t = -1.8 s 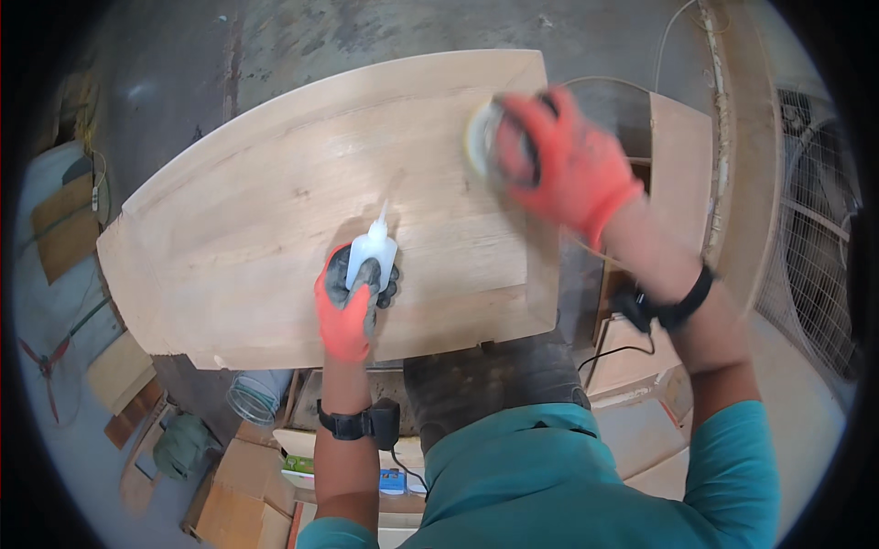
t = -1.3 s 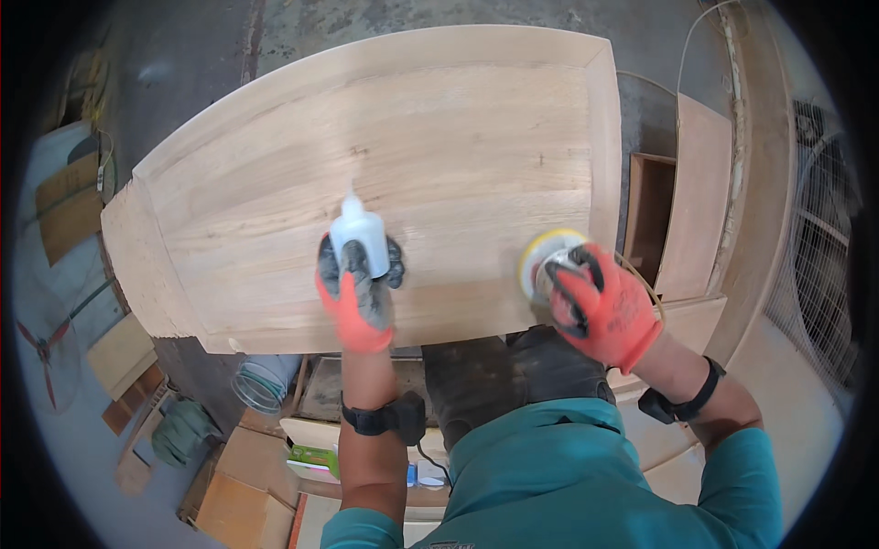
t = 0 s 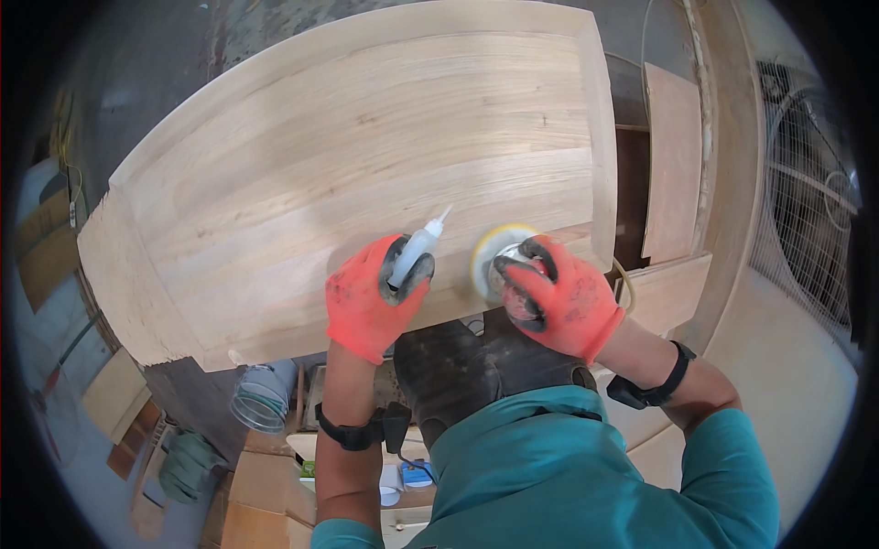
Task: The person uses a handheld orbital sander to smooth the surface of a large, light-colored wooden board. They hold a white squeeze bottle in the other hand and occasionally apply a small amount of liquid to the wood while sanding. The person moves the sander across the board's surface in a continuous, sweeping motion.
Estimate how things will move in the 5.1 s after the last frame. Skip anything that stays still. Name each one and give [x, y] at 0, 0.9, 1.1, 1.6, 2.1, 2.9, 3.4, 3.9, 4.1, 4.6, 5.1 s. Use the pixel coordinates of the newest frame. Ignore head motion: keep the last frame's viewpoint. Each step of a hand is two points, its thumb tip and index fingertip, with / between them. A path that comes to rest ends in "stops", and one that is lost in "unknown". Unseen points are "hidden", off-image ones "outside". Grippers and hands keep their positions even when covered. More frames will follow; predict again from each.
orbital sander with yellow-rimmed pad: [514, 272] [552, 263] [553, 260] [539, 262] [474, 231] [536, 198] [502, 232] [464, 249] [503, 209] [535, 221] [494, 252]
white squeeze bottle: [416, 253] [449, 235] [419, 258] [418, 259] [390, 255] [374, 261] [300, 286] [356, 290] [359, 275] [411, 233] [372, 292]
left hand: [422, 278]/[404, 239] [459, 261]/[435, 227] [431, 283]/[407, 250] [426, 282]/[408, 253] [397, 273]/[388, 251] [379, 274]/[373, 251] [300, 298]/[297, 279] [365, 304]/[344, 282] [371, 295]/[349, 268] [423, 260]/[401, 228] [382, 315]/[360, 287]
right hand: [517, 313]/[502, 270] [554, 303]/[548, 256] [554, 301]/[551, 255] [544, 304]/[538, 258] [492, 284]/[463, 221] [549, 234]/[547, 162] [515, 268]/[505, 204] [482, 288]/[458, 229] [512, 248]/[508, 176] [539, 261]/[543, 194] [508, 293]/[486, 234]

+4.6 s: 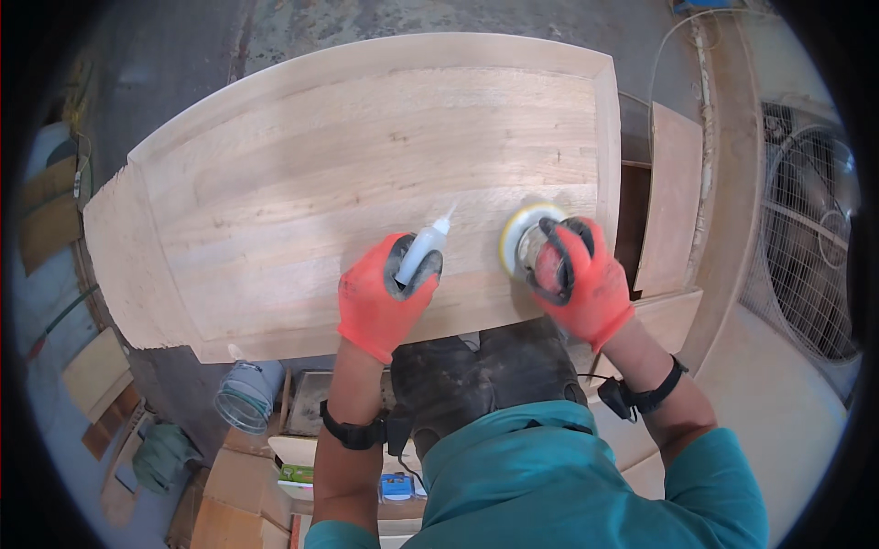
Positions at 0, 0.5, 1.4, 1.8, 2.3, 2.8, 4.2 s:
orbital sander with yellow-rimmed pad: [540, 250] [499, 275] [416, 283] [447, 281] [367, 263] [363, 257] [362, 320]
white squeeze bottle: [423, 250] [378, 303] [324, 309] [331, 291] [296, 301] [269, 309] [269, 343]
left hand: [431, 277]/[414, 244] [385, 326]/[366, 296] [330, 330]/[313, 302] [344, 311]/[323, 290] [305, 321]/[290, 294] [265, 320]/[264, 302] [274, 364]/[258, 334]
right hand: [540, 287]/[550, 225] [508, 315]/[494, 258] [431, 320]/[410, 260] [459, 319]/[447, 258] [397, 302]/[355, 249] [394, 292]/[354, 236] [379, 351]/[354, 308]

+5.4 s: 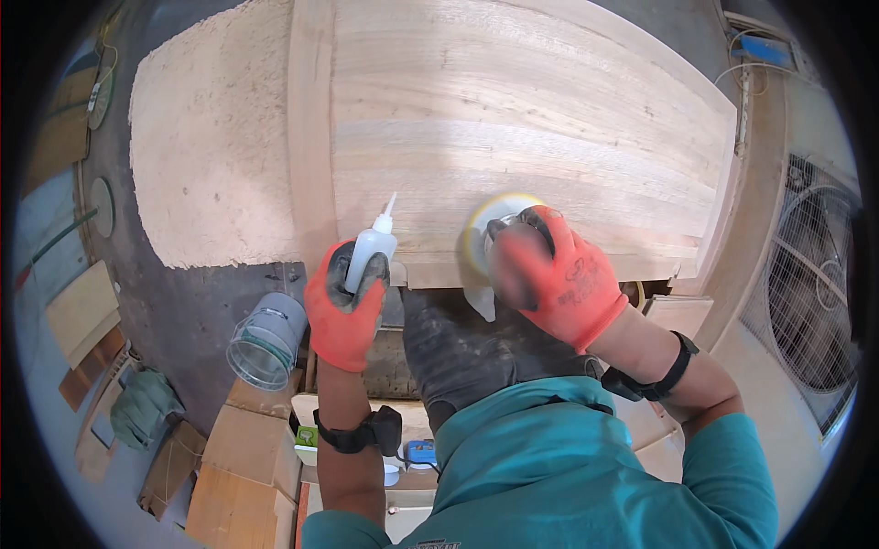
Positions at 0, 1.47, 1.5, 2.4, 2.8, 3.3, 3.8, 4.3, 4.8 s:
orbital sander with yellow-rimmed pad: [507, 246] [524, 277] [524, 277] [501, 256] [488, 262] [438, 255] [529, 250] [540, 231] [608, 196]
white squeeze bottle: [371, 253] [425, 281] [425, 281] [364, 267] [353, 275] [316, 283] [295, 292] [333, 250] [373, 225]
left hand: [378, 273]/[365, 247] [429, 305]/[410, 267] [428, 305]/[410, 267] [365, 292]/[349, 264] [355, 299]/[340, 273] [318, 306]/[304, 281] [295, 308]/[287, 286] [335, 264]/[325, 242] [374, 253]/[365, 215]
right hand: [521, 282]/[502, 237] [540, 318]/[527, 272] [539, 316]/[527, 272] [510, 295]/[486, 253] [503, 303]/[476, 256] [463, 299]/[429, 250] [536, 285]/[538, 225] [540, 273]/[553, 208] [600, 232]/[628, 174]

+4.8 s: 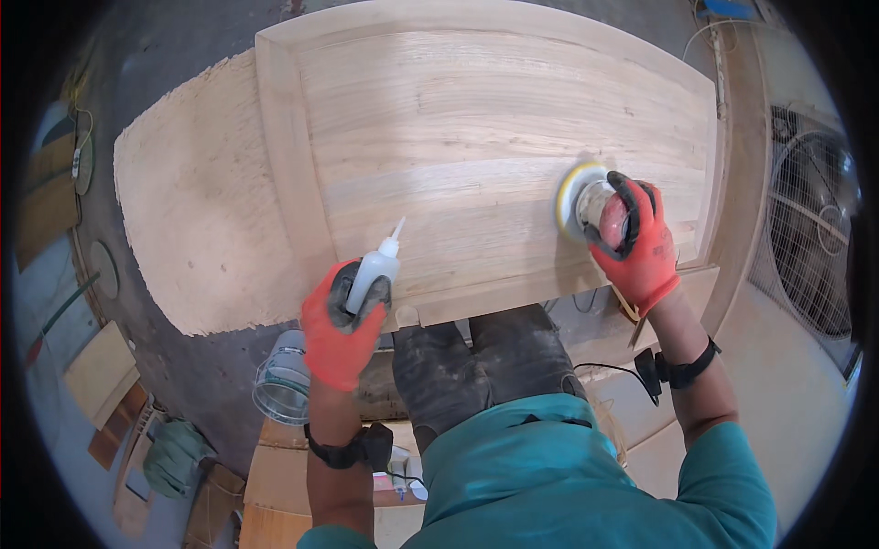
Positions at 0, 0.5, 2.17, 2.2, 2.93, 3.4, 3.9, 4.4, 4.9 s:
orbital sander with yellow-rimmed pad: [595, 206] [509, 244] [535, 163] [539, 163] [599, 179] [595, 194] [537, 108] [516, 98] [605, 151]
white squeeze bottle: [374, 274] [394, 248] [429, 202] [427, 202] [440, 191] [457, 134] [434, 152] [429, 170] [474, 151]
left hand: [379, 301]/[364, 266] [401, 272]/[385, 241] [437, 229]/[422, 199] [436, 229]/[422, 201] [450, 213]/[432, 188] [463, 155]/[446, 138] [445, 176]/[431, 152] [434, 200]/[421, 169] [487, 172]/[464, 150]
right hand: [593, 242]/[612, 182] [517, 278]/[509, 235] [548, 205]/[537, 132] [551, 205]/[540, 134] [600, 219]/[613, 155] [597, 235]/[604, 170] [548, 154]/[544, 75] [539, 143]/[526, 61] [604, 183]/[619, 117]

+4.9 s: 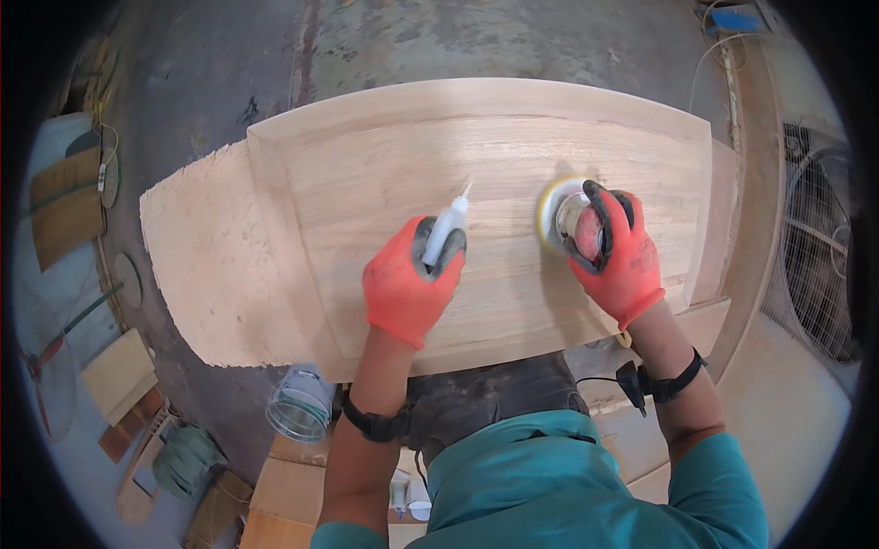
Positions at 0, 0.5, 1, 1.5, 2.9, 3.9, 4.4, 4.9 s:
orbital sander with yellow-rimmed pad: [575, 221] [563, 234] [532, 182] [591, 178] [521, 268] [542, 265] [501, 186] [530, 157]
white squeeze bottle: [445, 231] [462, 208] [411, 244] [400, 255] [454, 228] [460, 212] [419, 221] [405, 221]
left hand: [456, 250]/[436, 230] [471, 229]/[447, 211] [419, 258]/[412, 243] [401, 274]/[394, 250] [455, 250]/[442, 230] [468, 235]/[446, 214] [420, 244]/[416, 220] [401, 245]/[401, 217]
right hand: [576, 251]/[590, 187] [562, 268]/[579, 204] [533, 218]/[531, 144] [587, 208]/[610, 146] [513, 306]/[524, 249] [532, 299]/[550, 241] [509, 219]/[516, 147] [525, 192]/[544, 124]

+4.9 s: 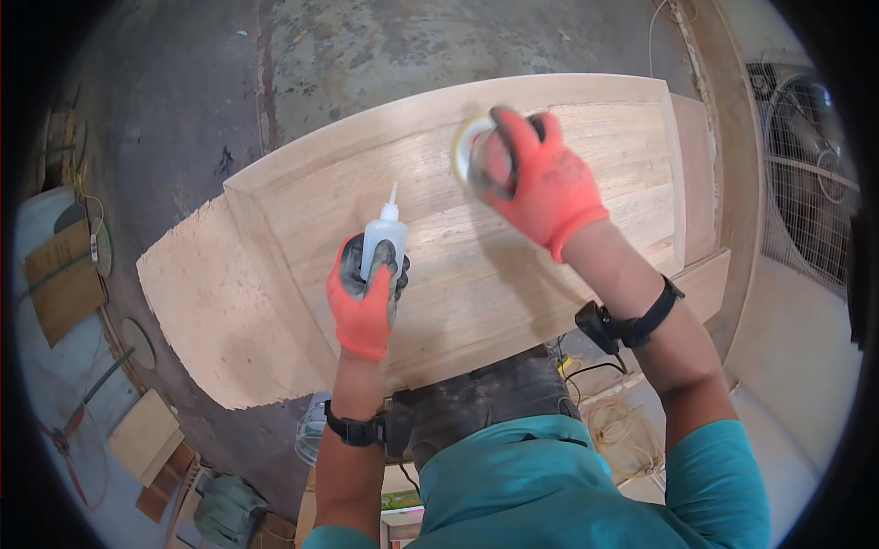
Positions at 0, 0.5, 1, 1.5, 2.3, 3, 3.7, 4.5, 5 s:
orbital sander with yellow-rimmed pad: [486, 158] [463, 218] [570, 140] [546, 242] [532, 190] [551, 174] [609, 155] [450, 267] [420, 278]
white squeeze bottle: [383, 243] [375, 246] [378, 244] [485, 209] [448, 217] [440, 226] [465, 278] [350, 281] [325, 297]
left hand: [383, 266]/[378, 240] [372, 253]/[374, 240] [382, 255]/[378, 241] [490, 234]/[465, 208] [456, 233]/[444, 222] [443, 245]/[436, 223] [468, 298]/[449, 269] [365, 299]/[342, 282] [334, 317]/[323, 295]
right hand: [488, 192]/[493, 123] [476, 245]/[461, 183] [567, 166]/[585, 108] [550, 278]/[553, 218] [540, 223]/[539, 158] [554, 204]/[560, 143] [615, 177]/[619, 124] [465, 300]/[443, 247] [442, 316]/[410, 263]

